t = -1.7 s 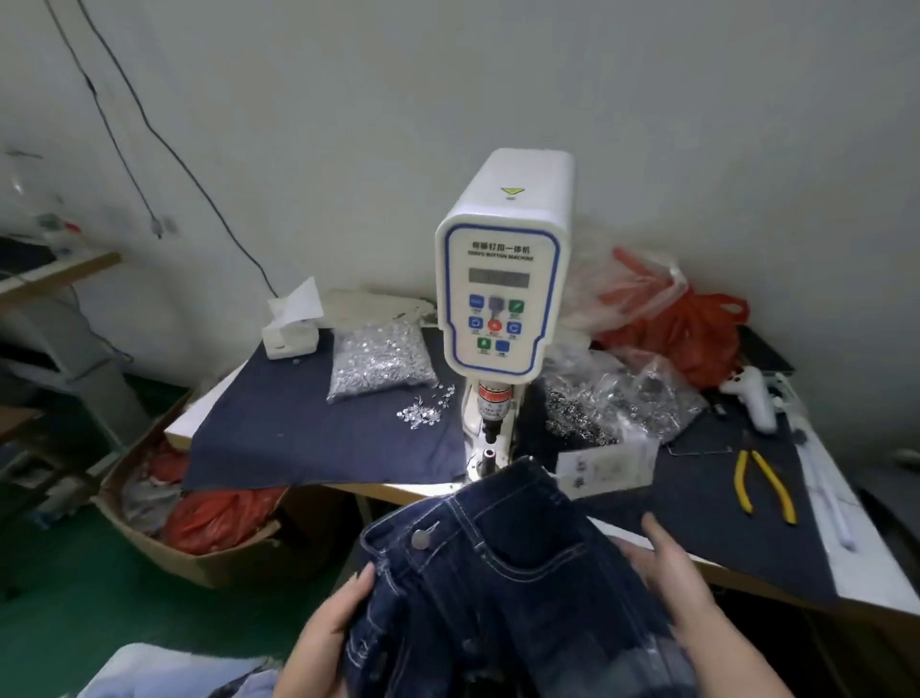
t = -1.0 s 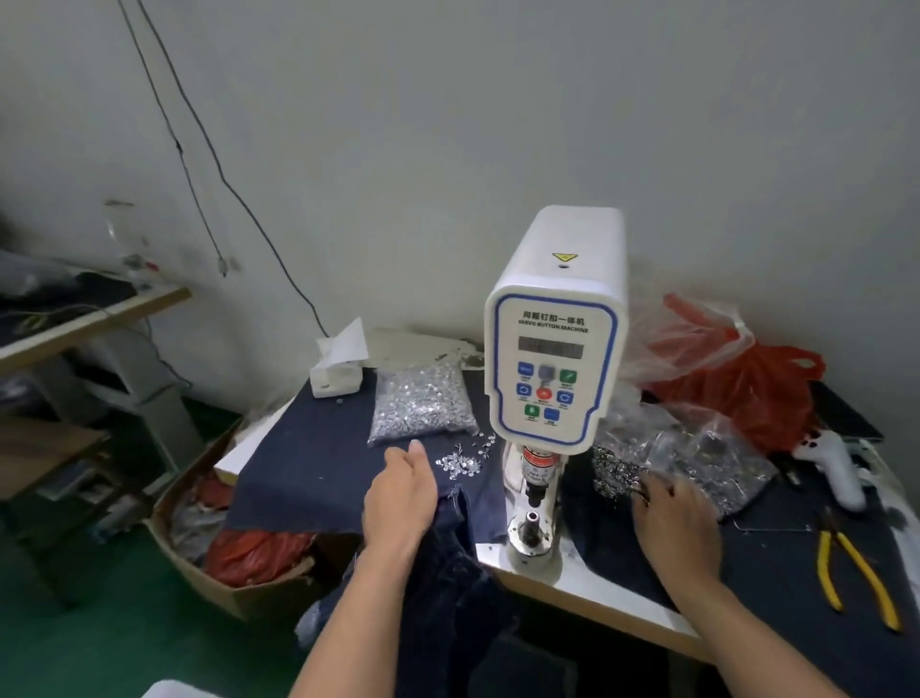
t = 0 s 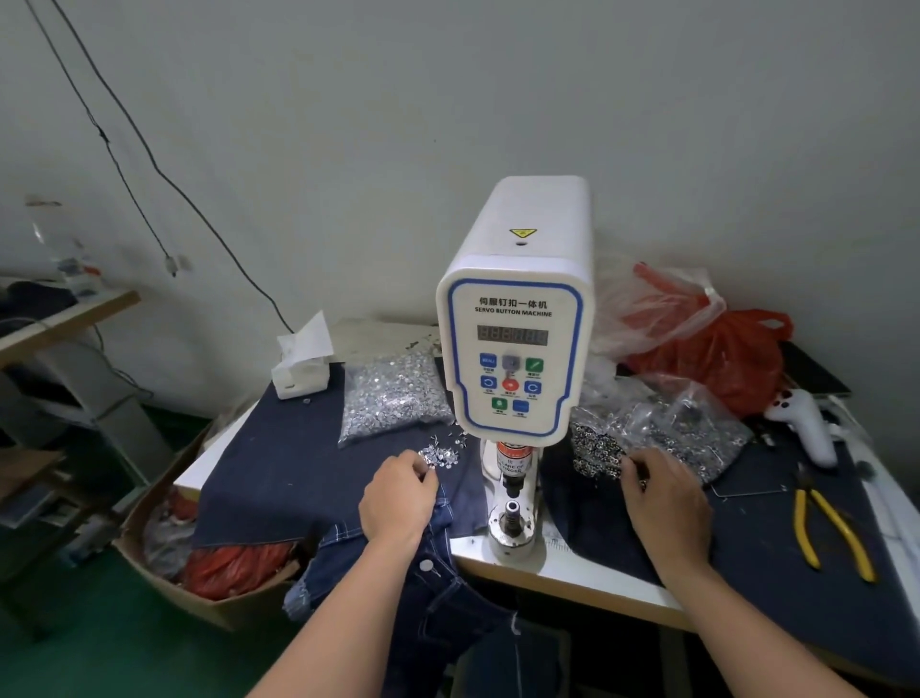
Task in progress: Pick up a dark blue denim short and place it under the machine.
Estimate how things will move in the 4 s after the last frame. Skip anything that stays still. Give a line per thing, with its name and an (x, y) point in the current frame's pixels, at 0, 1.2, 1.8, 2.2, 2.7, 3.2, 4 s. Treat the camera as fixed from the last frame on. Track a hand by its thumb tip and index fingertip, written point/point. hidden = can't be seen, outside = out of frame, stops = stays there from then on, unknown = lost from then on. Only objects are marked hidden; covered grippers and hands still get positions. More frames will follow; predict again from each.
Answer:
dark blue denim shorts: (424, 612) (416, 611) (422, 615) (516, 651) (497, 643) (486, 641) (560, 685)
left hand: (425, 463)/(425, 471) (421, 468)/(427, 462) (434, 478)/(439, 481) (506, 497)/(507, 501) (512, 501)/(509, 506) (510, 503)/(516, 507) (487, 553)/(504, 547)
right hand: (629, 464)/(633, 470) (511, 511)/(511, 517) (513, 499)/(509, 504) (634, 491)/(613, 493) (617, 502)/(601, 507) (618, 503)/(601, 508) (584, 594)/(554, 570)

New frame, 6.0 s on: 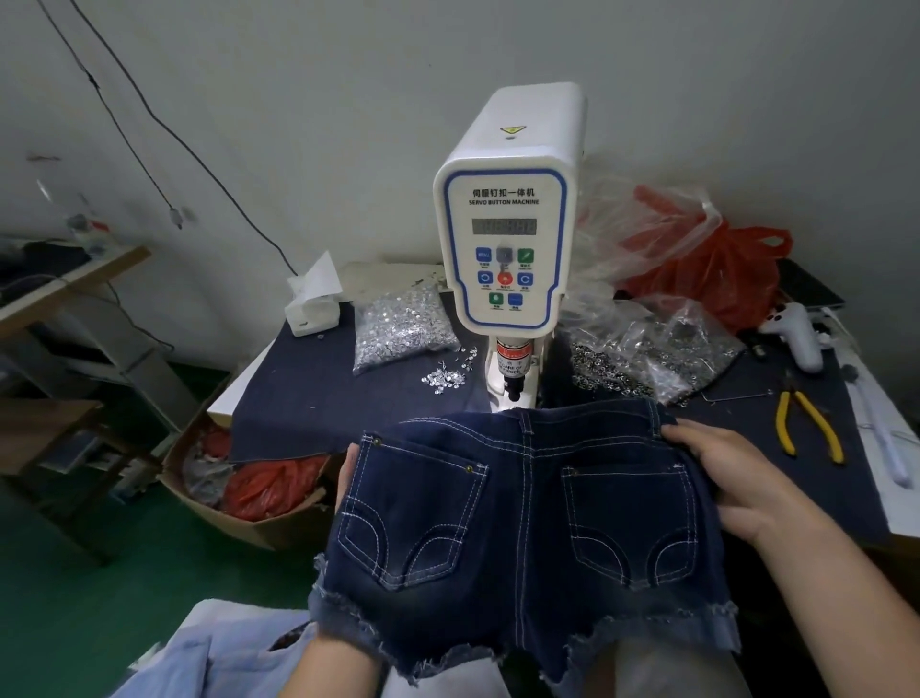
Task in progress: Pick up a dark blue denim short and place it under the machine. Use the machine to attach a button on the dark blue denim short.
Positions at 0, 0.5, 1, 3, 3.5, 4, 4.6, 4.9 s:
dark blue denim shorts: (525, 533) (524, 529) (512, 564) (613, 541) (614, 552) (441, 508) (441, 517) (442, 529)
right hand: (655, 430)/(652, 428) (658, 425)/(641, 426) (494, 488)/(495, 464) (608, 414)/(607, 425) (546, 454)/(550, 463) (598, 382)/(601, 376) (603, 381)/(608, 376) (603, 380)/(608, 387)

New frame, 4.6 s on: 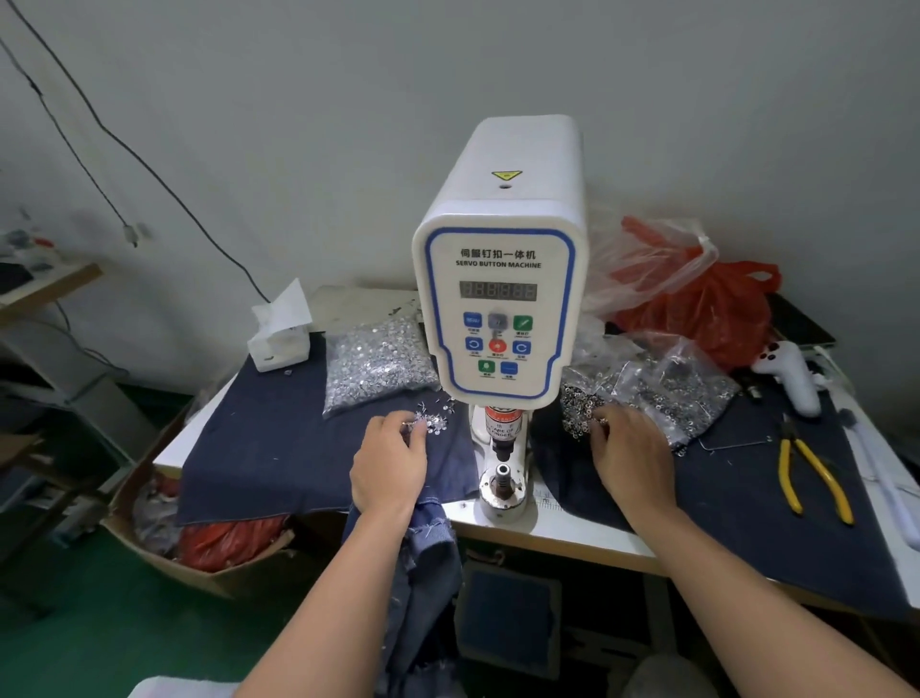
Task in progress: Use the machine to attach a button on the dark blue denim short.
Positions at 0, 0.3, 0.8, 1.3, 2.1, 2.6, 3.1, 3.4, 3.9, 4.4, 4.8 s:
dark blue denim shorts: (421, 590) (422, 613) (457, 617) (454, 610) (468, 619) (492, 634) (536, 596) (537, 579) (539, 578) (532, 578) (531, 575)
left hand: (419, 419)/(415, 419) (467, 461)/(461, 471) (499, 475)/(501, 467) (502, 482)/(494, 488) (450, 433)/(464, 448) (483, 526)/(464, 545) (489, 503)/(484, 502) (475, 464)/(466, 490) stops
right hand: (597, 428)/(601, 423) (597, 428)/(602, 436) (507, 473)/(505, 472) (504, 478)/(509, 479) (481, 554)/(482, 531) (502, 557)/(515, 560) (536, 484)/(543, 508) (534, 465)/(556, 489) (535, 467)/(550, 490) stops

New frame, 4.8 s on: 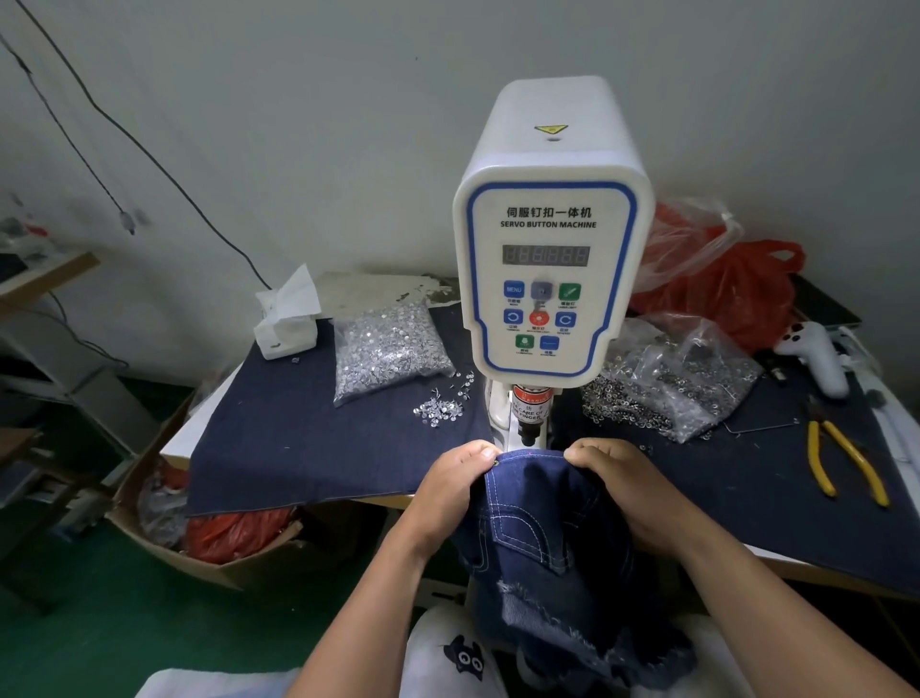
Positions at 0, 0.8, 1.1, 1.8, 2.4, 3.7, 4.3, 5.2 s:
dark blue denim shorts: (561, 561) (544, 582) (534, 590) (437, 556) (436, 556) (434, 554) (490, 579) (512, 589)
left hand: (497, 450)/(493, 479) (510, 461)/(490, 494) (487, 481)/(483, 496) (437, 416)/(434, 421) (430, 415)/(426, 419) (430, 420)/(430, 409) (515, 449)/(516, 440) (530, 453)/(533, 446)
right hand: (564, 457)/(576, 472) (560, 479)/(560, 503) (600, 423)/(590, 440) (639, 404)/(646, 410) (556, 432)/(549, 447) (527, 444)/(521, 449) (585, 434)/(557, 446) (618, 436)/(588, 448)

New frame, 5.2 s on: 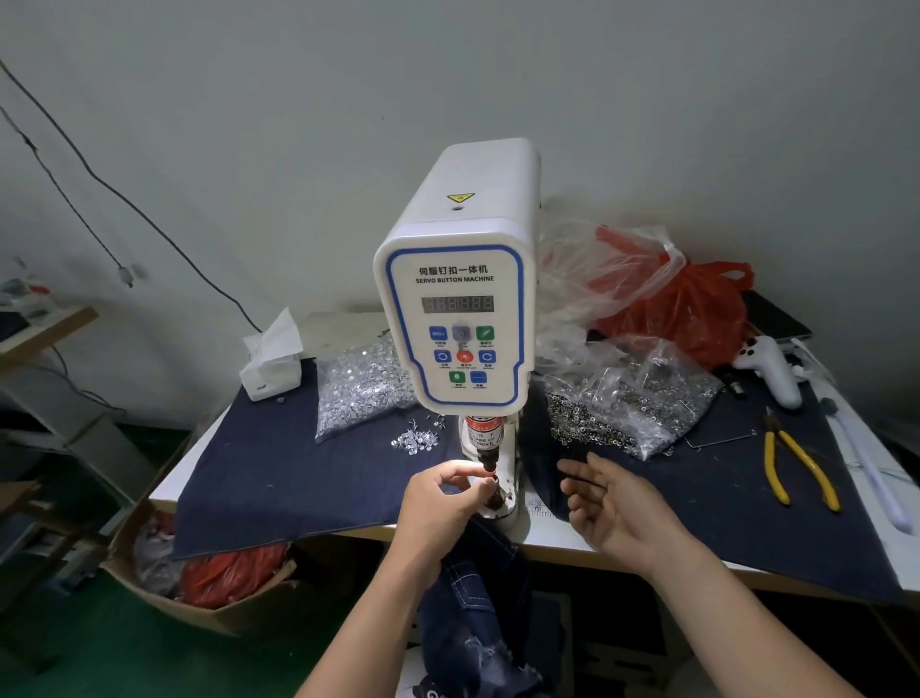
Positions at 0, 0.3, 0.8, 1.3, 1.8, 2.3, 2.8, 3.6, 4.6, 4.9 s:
dark blue denim shorts: (477, 612) (475, 608) (476, 618) (478, 624) (486, 633) (500, 652) (506, 654) (521, 598) (518, 587) (519, 589)
left hand: (493, 478)/(494, 472) (468, 471)/(477, 461) (442, 475)/(457, 470) (449, 492)/(470, 482) (436, 514)/(462, 491) (441, 529)/(458, 525) (492, 546)/(491, 538) (471, 478)/(484, 499) (459, 472)/(448, 504) (461, 474)/(450, 507)
right hand: (580, 457)/(553, 470) (576, 459)/(552, 473) (485, 557)/(483, 538) (483, 553)/(489, 528) (509, 547)/(512, 533) (518, 553)/(510, 546) (499, 543)/(502, 552) (516, 496)/(511, 514) (510, 475)/(513, 498) (512, 476)/(513, 498)

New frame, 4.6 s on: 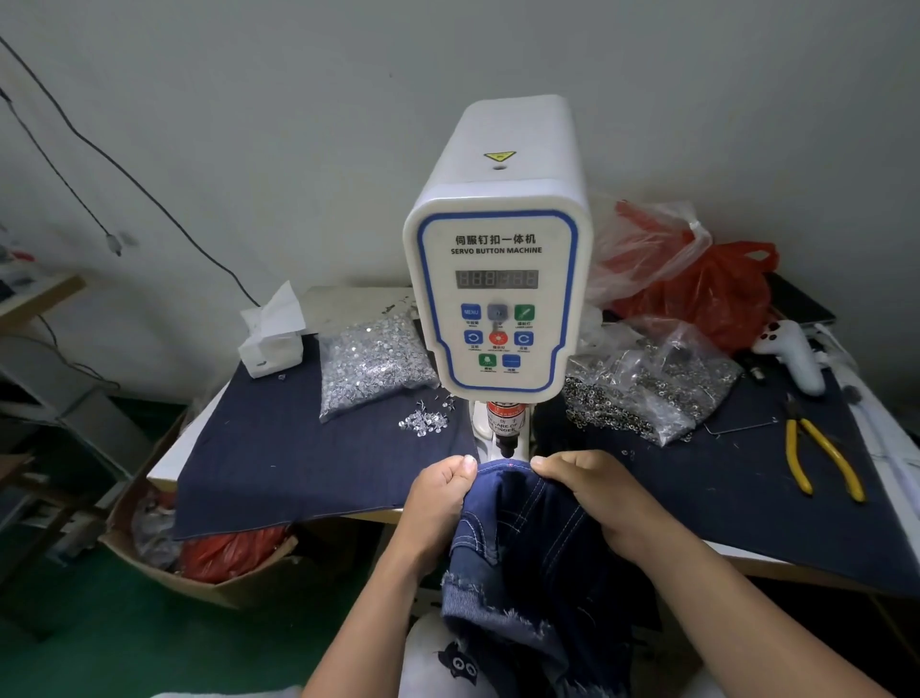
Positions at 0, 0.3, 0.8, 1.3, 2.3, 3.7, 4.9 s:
dark blue denim shorts: (535, 576) (536, 578) (536, 583) (537, 619) (439, 645) (436, 572) (449, 559)
left hand: (473, 457)/(461, 489) (475, 459)/(463, 493) (475, 460)/(467, 492) (517, 507)/(510, 522) (374, 545)/(358, 538) (403, 427)/(404, 437) (411, 422)/(411, 427)
right hand: (528, 461)/(531, 485) (529, 462)/(531, 485) (530, 465)/(529, 489) (524, 495)/(511, 496) (537, 562)/(543, 559) (601, 410)/(609, 416) (610, 403)/(610, 409)

